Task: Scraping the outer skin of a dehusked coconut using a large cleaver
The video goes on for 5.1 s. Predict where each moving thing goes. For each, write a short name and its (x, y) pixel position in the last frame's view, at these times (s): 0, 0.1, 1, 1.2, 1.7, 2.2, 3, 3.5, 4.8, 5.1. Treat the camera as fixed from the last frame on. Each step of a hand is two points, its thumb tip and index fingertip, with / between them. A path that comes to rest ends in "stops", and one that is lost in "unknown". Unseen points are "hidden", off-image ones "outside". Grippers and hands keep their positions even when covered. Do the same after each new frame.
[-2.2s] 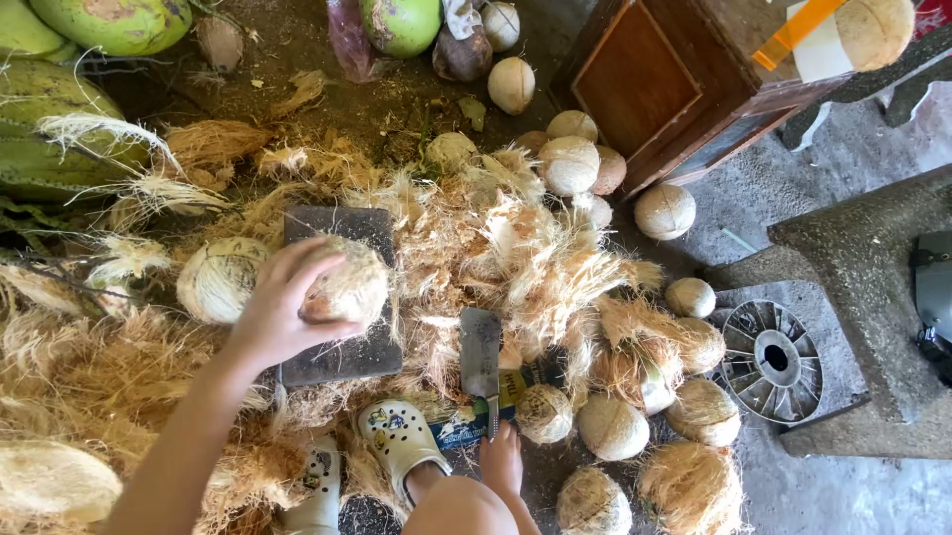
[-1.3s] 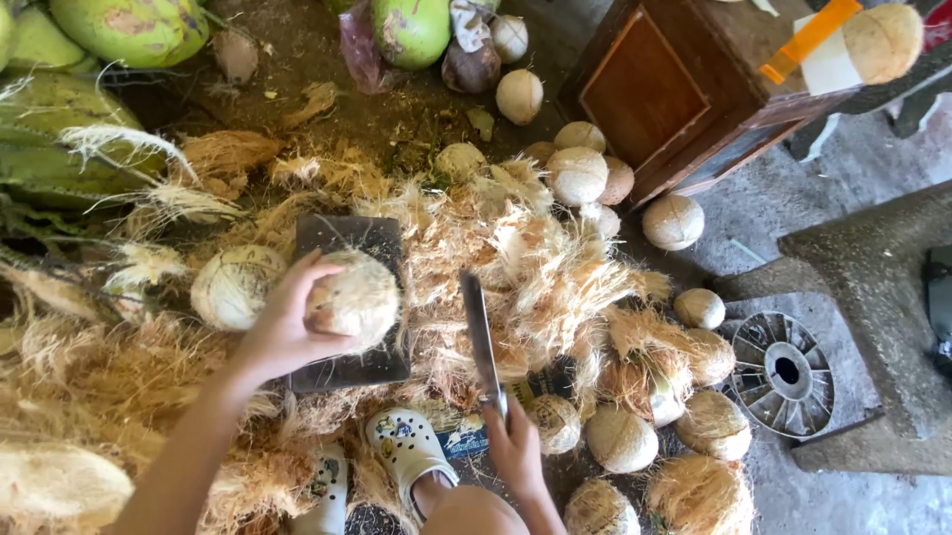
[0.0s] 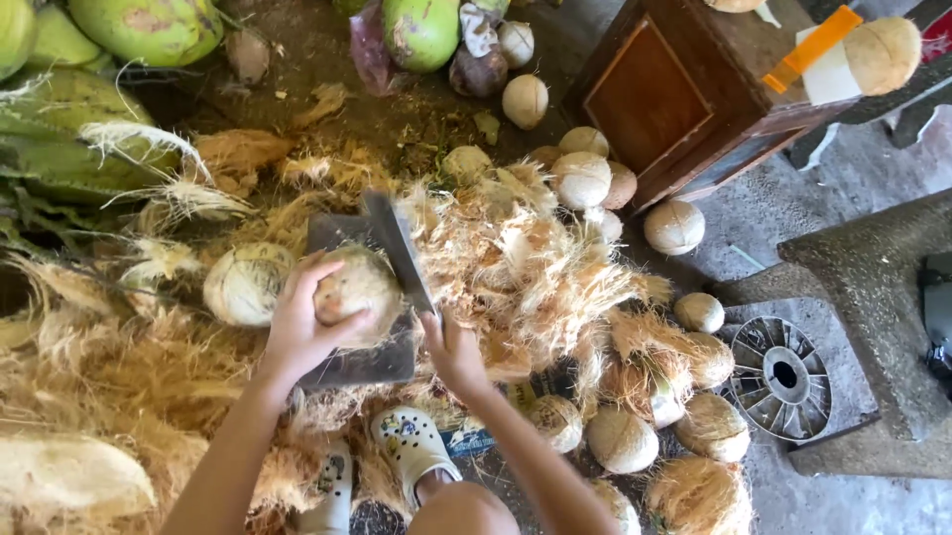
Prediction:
pale dehusked coconut: (355, 294) (353, 291) (346, 290) (362, 289) (348, 307) (342, 314) (340, 306) (339, 306) (329, 298) (328, 300)
large steel cleaver: (399, 256) (406, 246) (428, 239) (447, 236) (447, 259) (416, 288) (399, 284) (439, 257) (444, 293) (443, 244)
left hand: (373, 314)/(342, 261) (361, 307)/(330, 255) (356, 295)/(324, 250) (387, 301)/(355, 249) (359, 342)/(333, 281) (356, 349)/(319, 277) (364, 334)/(315, 264) (368, 331)/(313, 260) (344, 346)/(311, 269) (351, 350)/(289, 261)
right hand: (421, 319)/(430, 329) (442, 305)/(442, 329) (461, 310)/(451, 343) (461, 320)/(447, 338) (464, 337)/(452, 365) (447, 358)/(443, 382) (431, 346)/(431, 367) (447, 340)/(436, 364) (463, 356)/(461, 383) (462, 333)/(447, 357)

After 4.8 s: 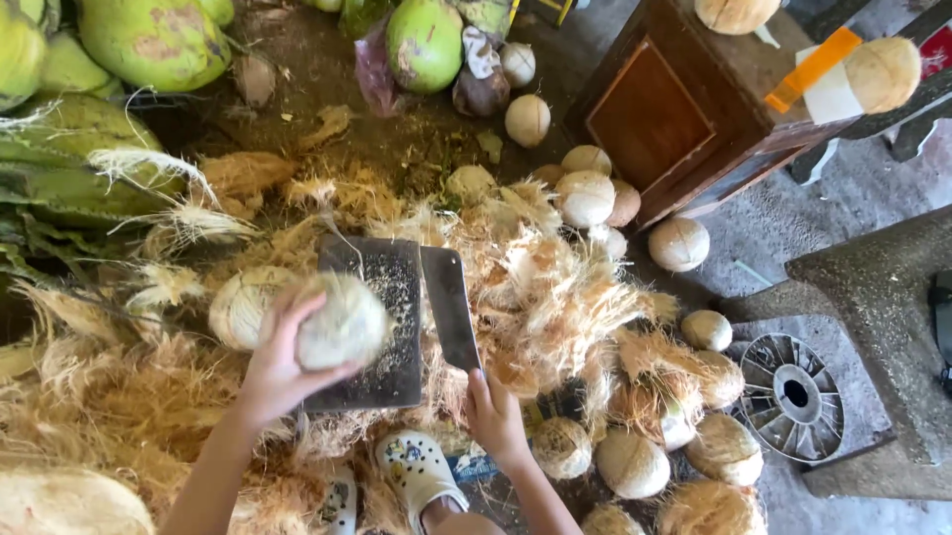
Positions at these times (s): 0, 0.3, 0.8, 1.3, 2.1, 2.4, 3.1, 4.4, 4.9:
pale dehusked coconut: (339, 322) (338, 325) (341, 323) (352, 319) stops
large steel cleaver: (452, 312) (454, 265) (395, 293) (403, 277) (432, 265) (400, 276) (433, 284) (457, 281) (478, 307)
left hand: (354, 370)/(320, 294) (361, 375)/(298, 287) (370, 380)/(321, 274) (373, 374)/(332, 271) (377, 366)/(341, 272) (367, 374)/(331, 276) (376, 368)/(335, 268) (384, 367)/(336, 289) (363, 359)/(316, 309)
right hand: (474, 376)/(472, 404) (473, 354)/(458, 379) (417, 352)/(427, 361) (437, 346)/(439, 360) (454, 335)/(442, 354) (426, 336)/(428, 364) (441, 345)/(437, 348) (471, 359)/(463, 393) (492, 381)/(485, 412)

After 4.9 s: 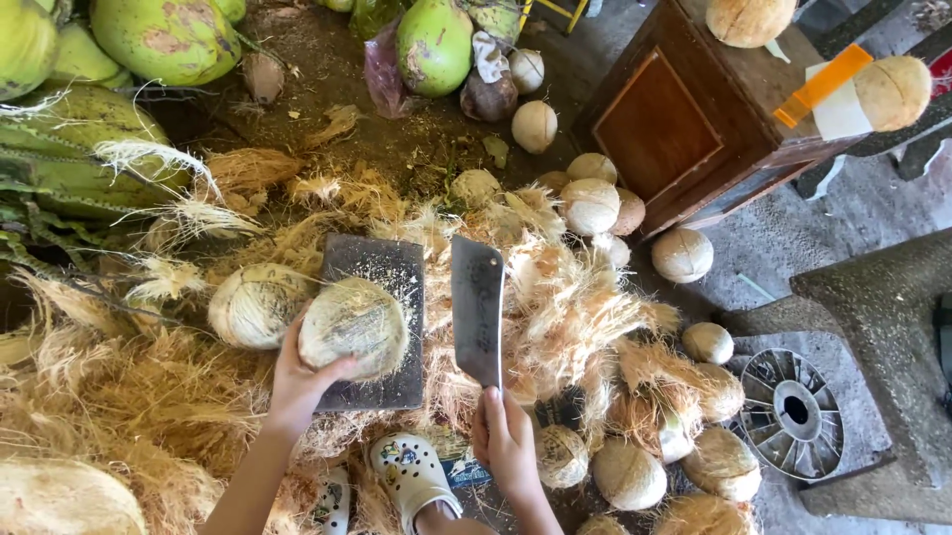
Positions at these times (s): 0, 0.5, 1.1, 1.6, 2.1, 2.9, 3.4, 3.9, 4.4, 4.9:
pale dehusked coconut: (354, 328) (386, 334) (358, 322) (354, 324) (358, 324) (356, 327) (366, 326) (356, 320) (357, 306) (354, 303)
large steel cleaver: (479, 318) (458, 331) (421, 299) (411, 283) (434, 283) (414, 309) (472, 352) stops
left hand: (359, 365)/(314, 311) (403, 382)/(355, 306) (373, 359)/(339, 279) (373, 345)/(342, 282) (381, 346)/(351, 283) (375, 346)/(347, 286) (376, 358)/(368, 288) (364, 336)/(355, 276) (380, 300)/(361, 255) (373, 294)/(354, 254)
right hand: (489, 393)/(481, 424) (474, 406)/(467, 435) (448, 382)/(449, 365) (439, 345)/(433, 361) (433, 356)/(435, 362) (437, 362)/(434, 387) (422, 381)/(450, 342) (412, 365)/(418, 386) (393, 356)/(409, 326) (397, 351)/(397, 351)

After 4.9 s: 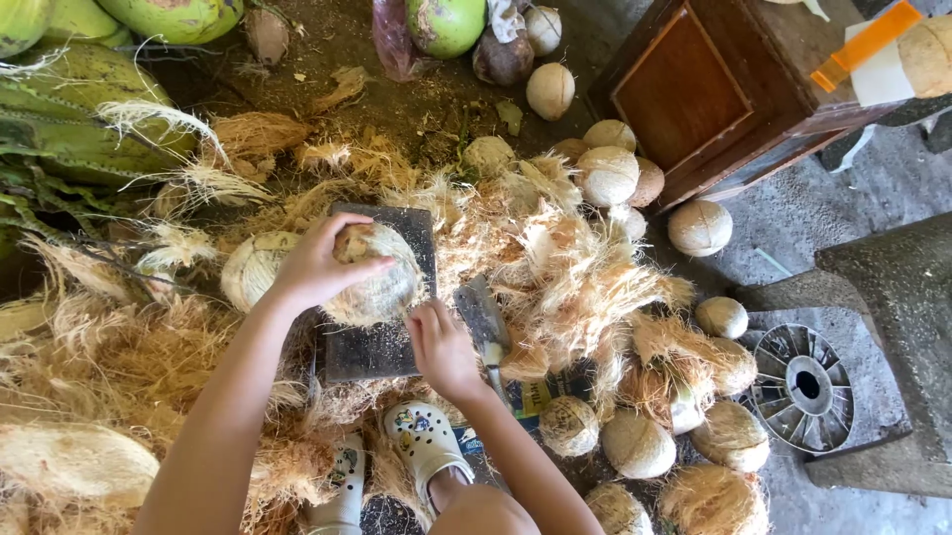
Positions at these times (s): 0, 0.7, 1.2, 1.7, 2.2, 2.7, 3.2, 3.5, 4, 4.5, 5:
pale dehusked coconut: (370, 273) (366, 271) (365, 281) (359, 286) (360, 287) (380, 297) (377, 296) (362, 296) (367, 302) (356, 288) (352, 290)
left hand: (390, 264)/(369, 224) (382, 258)/(359, 218) (376, 283)/(364, 232) (366, 295)/(356, 235) (369, 293)/(352, 236) (407, 313)/(411, 268) (392, 337)/(397, 265) (372, 351)/(339, 262) (360, 250)/(355, 237) (344, 247)/(343, 243) (348, 253)/(360, 245)
right hand: (412, 323)/(412, 323) (435, 315)/(440, 319) (402, 280)/(406, 287) (420, 298)/(411, 309) (421, 292)/(412, 291) (549, 437)/(560, 412) (441, 282)/(438, 280) (353, 231)/(346, 259) (383, 259)/(379, 256) (381, 289)/(389, 257) (400, 281)/(394, 280)

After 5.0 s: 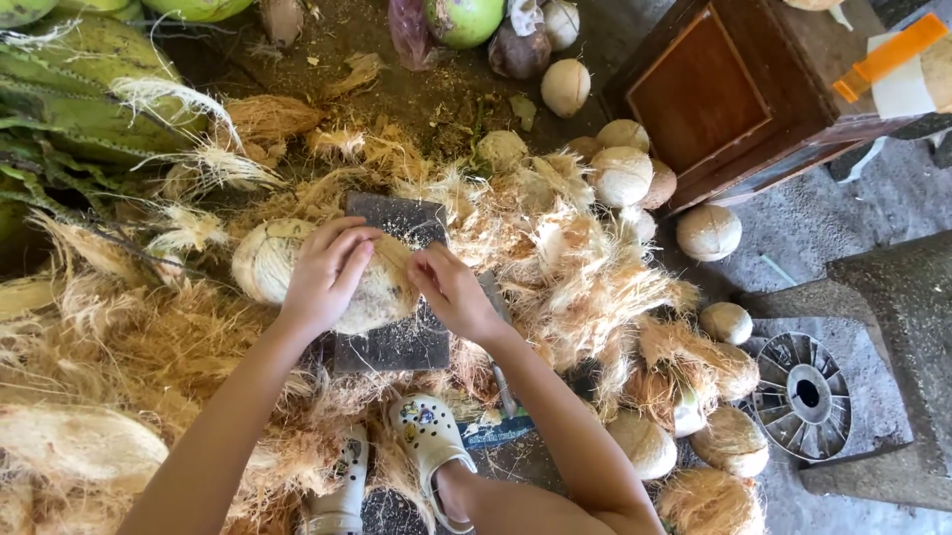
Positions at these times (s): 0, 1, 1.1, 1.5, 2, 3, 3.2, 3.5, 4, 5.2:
pale dehusked coconut: (367, 282) (374, 280) (374, 276) (364, 279) (357, 273) (346, 293) (352, 291) (356, 289) (351, 284) (366, 286)
left hand: (366, 245)/(377, 237) (364, 235)/(376, 228) (369, 234)/(382, 229) (357, 235)/(371, 229) (335, 226)/(353, 220) (355, 246)/(371, 238) (352, 251)/(370, 240) (354, 253)/(369, 242) (339, 247)/(358, 236) (361, 247)/(377, 238)
right hand: (415, 275)/(409, 274) (448, 295)/(452, 312) (452, 287)/(459, 299) (410, 292)/(403, 267) (424, 321)/(417, 315) (361, 297)/(356, 280) (379, 309)/(372, 312) (423, 288)/(413, 287) (406, 310)/(403, 315) (390, 328)/(387, 310)

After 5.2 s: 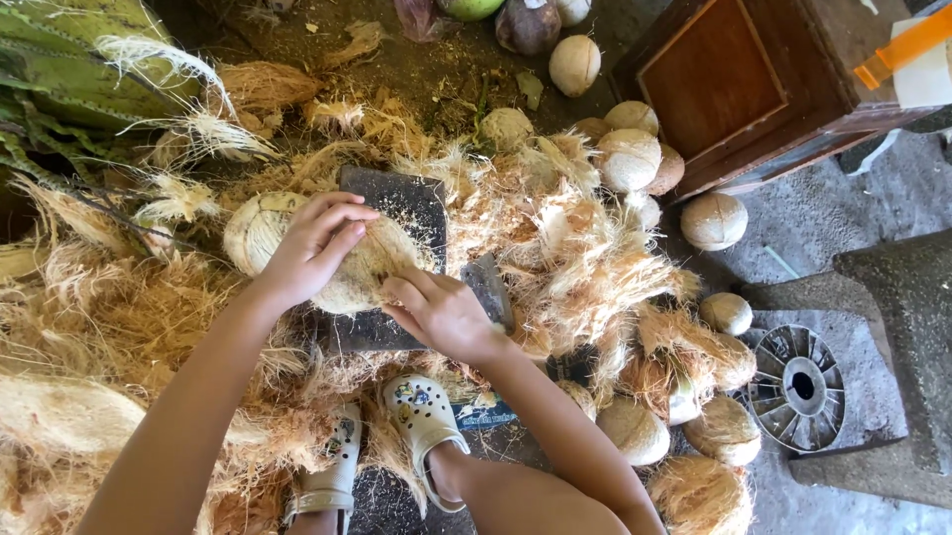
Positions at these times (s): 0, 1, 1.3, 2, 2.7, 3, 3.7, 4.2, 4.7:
pale dehusked coconut: (363, 263) (372, 263) (372, 266) (366, 267) (367, 272) (379, 277) (365, 264) (355, 265) (357, 262)
large steel cleaver: (488, 296) (488, 296) (488, 296) (488, 296) (494, 305) (488, 309) (497, 259) (440, 206) (404, 232)
left hand: (359, 223)/(376, 214) (363, 222)/(378, 214) (364, 234)/(380, 227) (356, 236)/(373, 228) (373, 264)/(355, 207) (390, 269)/(354, 226) (389, 322)/(355, 232) (383, 313)/(338, 229) (382, 310)/(341, 223)
right hand: (387, 308)/(385, 289) (401, 302)/(387, 294) (400, 304)/(393, 295) (418, 262)/(411, 266) (518, 372)/(525, 364) (492, 406)/(506, 400) (510, 335)/(498, 355) (450, 292)/(451, 297) (429, 314)/(444, 318)

